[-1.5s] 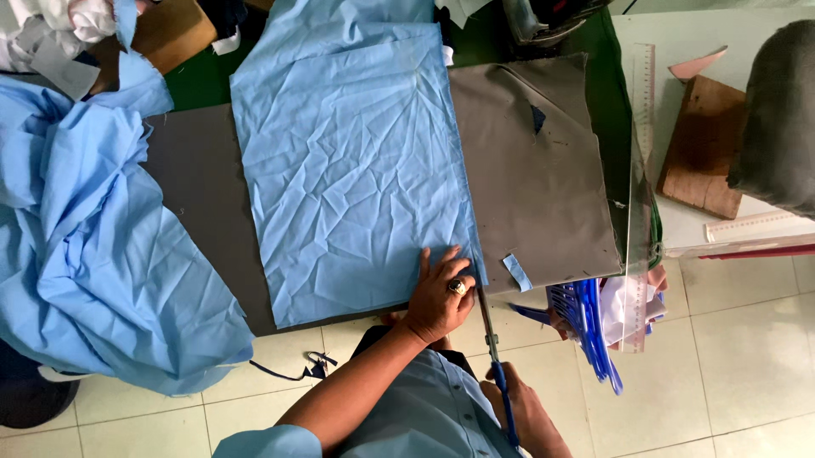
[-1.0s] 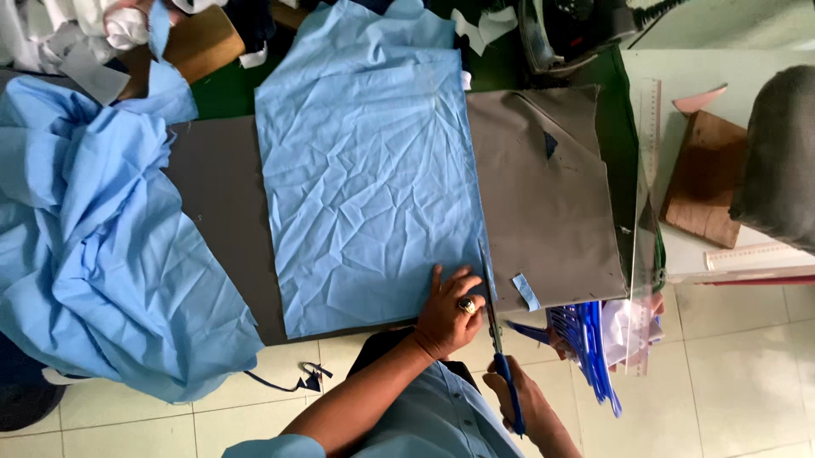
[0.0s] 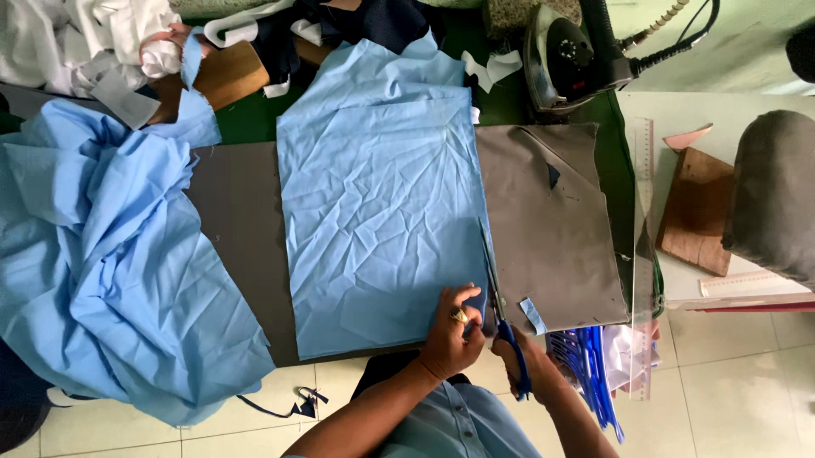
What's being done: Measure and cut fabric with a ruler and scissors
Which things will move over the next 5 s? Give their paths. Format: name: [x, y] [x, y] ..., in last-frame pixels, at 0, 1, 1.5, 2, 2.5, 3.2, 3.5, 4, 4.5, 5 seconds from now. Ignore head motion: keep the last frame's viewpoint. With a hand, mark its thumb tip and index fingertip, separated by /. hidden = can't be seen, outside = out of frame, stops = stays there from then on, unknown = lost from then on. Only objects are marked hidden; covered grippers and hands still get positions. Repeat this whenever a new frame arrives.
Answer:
blue-handled tailor's scissors: [499, 309] [493, 272] [579, 261] [574, 235] [574, 235] [574, 235] [574, 235] [570, 252] [533, 294] [492, 341]
light blue fabric panel: [382, 216] [382, 212] [383, 195] [384, 189] [382, 192] [385, 256] [382, 247] stops
left hand: [472, 324]/[475, 324] [438, 310]/[440, 307] [430, 215]/[435, 192] [321, 329]/[307, 312] [297, 322]/[303, 315] [281, 306]/[259, 314] [285, 264]/[269, 250] [466, 310]/[469, 303] [470, 307]/[475, 302] [473, 311]/[477, 304]
right hand: [494, 343]/[490, 342] [485, 300]/[490, 315] [560, 287]/[580, 290] [463, 260]/[469, 227] [446, 259]/[458, 250] [465, 280]/[473, 277] [510, 247]/[515, 240] [566, 300]/[580, 277] unknown

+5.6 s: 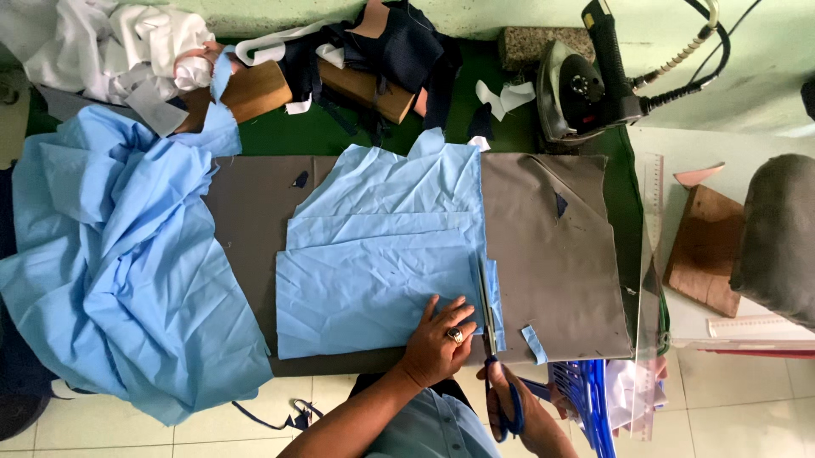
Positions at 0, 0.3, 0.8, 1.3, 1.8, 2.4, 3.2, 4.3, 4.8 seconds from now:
blue-handled tailor's scissors: [489, 341] [489, 319] [485, 300] [507, 291] [549, 223] [520, 215] [485, 207] [403, 208] [368, 207]
left hand: [468, 333]/[473, 328] [464, 335]/[468, 329] [462, 336]/[464, 328] [479, 335]/[470, 325] [470, 256]/[440, 223] [471, 254]/[437, 220] [467, 252]/[432, 220] stops
right hand: [490, 359]/[474, 382] [481, 336]/[481, 363] [480, 313]/[475, 343] [523, 306]/[508, 340] [578, 238]/[563, 230] [547, 227]/[541, 221] [505, 219]/[503, 216] [418, 221]/[431, 216] [380, 222]/[404, 213]

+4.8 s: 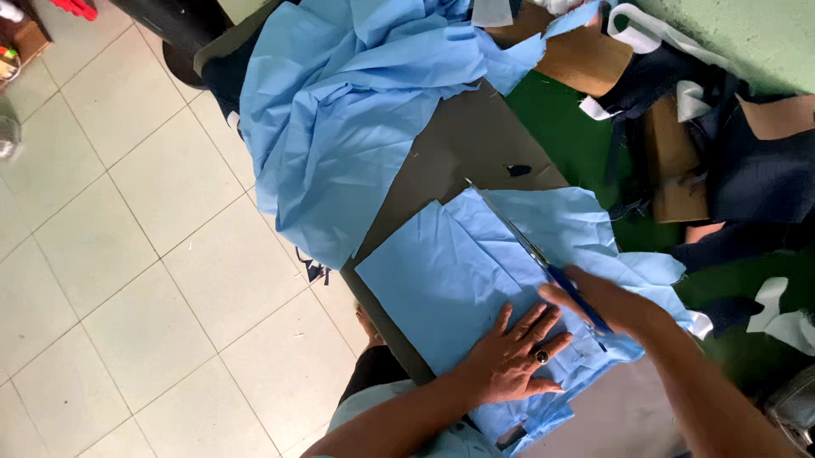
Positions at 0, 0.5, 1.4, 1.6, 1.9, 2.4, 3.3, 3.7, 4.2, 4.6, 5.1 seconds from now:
blue-handled tailor's scissors: [541, 260] outside outside stops
light blue fabric panel: [465, 299] [465, 299] [465, 303] [472, 312] [476, 311] [479, 308] [480, 307] [454, 300] [504, 357] [762, 240] [725, 194]
light blue fabric offcut: hidden [598, 263] [590, 263] [590, 263] [590, 263] [590, 263] [590, 263] [590, 263] [590, 263] [588, 256] [526, 264]
long thin blue fabric strip: [545, 424] [545, 424] [545, 424] [553, 426] [601, 411] [615, 432] [615, 432] [615, 432] [615, 432] [615, 432] [602, 403]
left hand: [556, 388]/[569, 332] [584, 301]/[593, 283] [421, 237]/[407, 206] [410, 258]/[403, 229] [436, 242]/[455, 219] [467, 224]/[468, 205] [404, 271]/[384, 261] [382, 270]/[386, 255] [477, 425]/[463, 410] [501, 202]/[495, 179] [423, 237]/[418, 235]
right hand: [537, 288]/[562, 301] outside outside [529, 431]/[549, 438] [582, 409]/[621, 401] [551, 333]/[575, 332] [463, 392]/[489, 380] [499, 398]/[524, 409] [480, 418]/[501, 386] [736, 300]/[786, 277] [580, 411]/[587, 405]

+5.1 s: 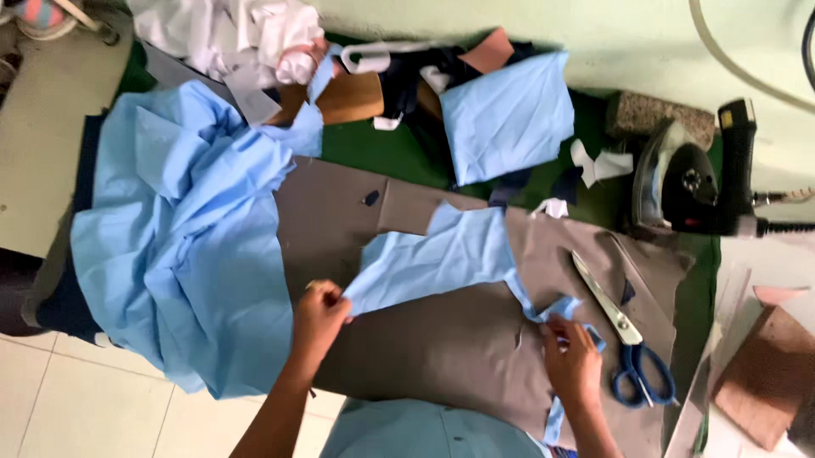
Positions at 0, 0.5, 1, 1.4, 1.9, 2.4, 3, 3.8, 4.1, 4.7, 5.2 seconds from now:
blue-handled tailor's scissors: [625, 328] [625, 328] [625, 334] [564, 400] [495, 377] [490, 349] [489, 308] [536, 430] [520, 429] [510, 449] [513, 445]
light blue fabric offcut: [436, 258] [418, 274] [393, 286] [393, 286] [393, 286] [393, 286] [393, 286] [419, 290] [410, 290] [411, 312] [411, 295]
long thin blue fabric strip: [550, 312] [542, 345] [553, 357] stops
left hand: [345, 303]/[340, 305] [335, 316]/[330, 302] [468, 332]/[463, 299] [453, 316]/[451, 291] [472, 337]/[466, 297] [472, 339]/[462, 293] [470, 340]/[461, 294] [415, 290]/[396, 238] [443, 367]/[421, 316] [425, 318]/[413, 271] [447, 364]/[424, 308]
right hand: [547, 328]/[549, 320] [539, 356]/[543, 345] [623, 401]/[644, 358] [602, 433]/[554, 427] [497, 408]/[484, 419] [492, 373]/[481, 388] [484, 332]/[486, 358] outside outside/[532, 456] outside/[523, 454] outside

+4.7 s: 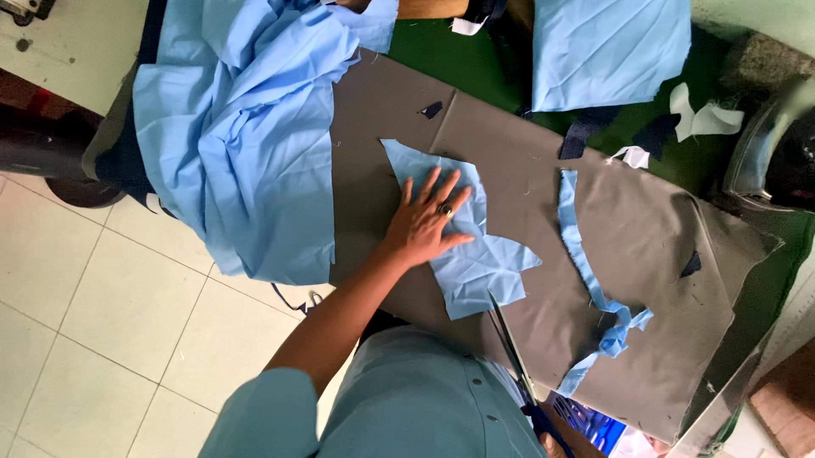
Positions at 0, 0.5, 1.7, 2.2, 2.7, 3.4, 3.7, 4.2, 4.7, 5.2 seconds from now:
blue-handled tailor's scissors: [525, 388] [531, 382] [516, 355] [506, 329] [498, 298] [499, 245] [646, 293] [683, 321] stops
light blue fabric offcut: [456, 232] [461, 212] [444, 223] [444, 223] [444, 223] [444, 223] [444, 223] [444, 223] [444, 223] [449, 228]
long thin blue fabric strip: [602, 303] [602, 303] [602, 303] [602, 303] [602, 303] [602, 303] [602, 303] [602, 303] [557, 270] [555, 160]
jagged blue fabric trimming: hidden hidden hidden hidden hidden [478, 222] [478, 222] [539, 282] [554, 246] hidden
narrow blue fabric scrap: [577, 374] [577, 374] [577, 374] [577, 374] [577, 374] [577, 374] [577, 374] [577, 374] [551, 365] hidden
left hand: [470, 240]/[468, 189] [483, 288]/[473, 227] [485, 310]/[466, 236] [483, 309]/[464, 237] [485, 309]/[463, 235] [481, 311]/[463, 237] [508, 256]/[479, 192] [542, 307]/[547, 283] [492, 266]/[497, 256] [465, 303]/[458, 313]
right hand: [548, 423]/[534, 398] [548, 419]/[518, 412] [509, 392]/[518, 372] [504, 362]/[499, 362] [493, 327]/[493, 340] [488, 268]/[496, 271] [608, 322]/[645, 320] [620, 364]/[667, 331] [559, 246]/[561, 236] [579, 114]/[629, 69]

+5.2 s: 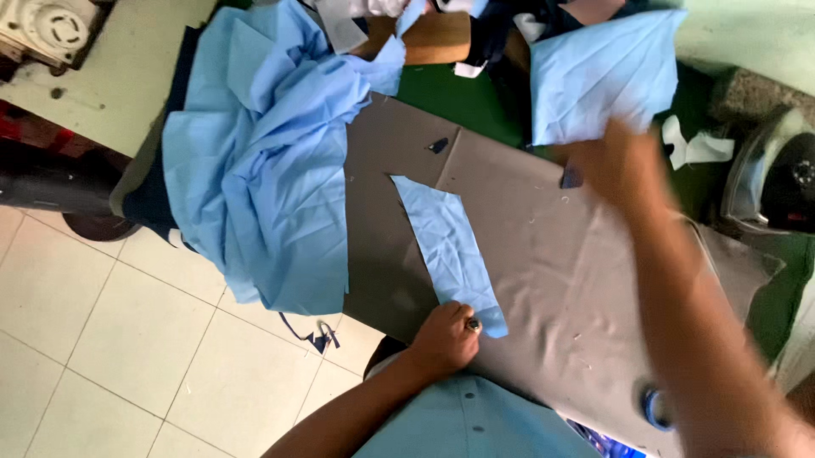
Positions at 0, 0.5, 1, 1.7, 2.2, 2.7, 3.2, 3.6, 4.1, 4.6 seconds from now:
blue-handled tailor's scissors: [657, 405] [657, 405] [698, 349] [517, 409] [496, 370] [501, 338] [711, 368] [685, 369] stops
light blue fabric offcut: [452, 254] [563, 281] [585, 276] [562, 276] [561, 276] [568, 278] stops
long thin blue fabric strip: [539, 163] outside stops
small blue fabric triangle: hidden hidden hidden hidden hidden [465, 295] [369, 133] stops
small navy triangular scrap: [694, 285] [694, 285] [694, 285] [694, 285] [694, 285] [694, 285] [695, 281] [696, 278] [697, 274] [616, 212]
tiny navy fabric scrap: [438, 145] [438, 145] [438, 145] [438, 145] [438, 145] [438, 145] [438, 145] [438, 145] [438, 145] [448, 124]
left hand: [470, 328]/[464, 338] [562, 344]/[563, 345] [491, 296]/[488, 297] [471, 302]/[457, 293] [470, 304]/[458, 297] [459, 292]/[455, 285] [457, 263]/[450, 236] [455, 253]/[435, 214] [365, 153]/[360, 127] [458, 130]/[460, 133]
right hand: [570, 146]/[614, 105] [691, 322]/[728, 312] [661, 406]/[713, 377] [528, 446]/[519, 427] [491, 404]/[482, 409] [500, 378]/[497, 384] [656, 384]/[690, 392] [685, 304]/[688, 307] [694, 271]/[701, 275] [622, 223]/[624, 203]

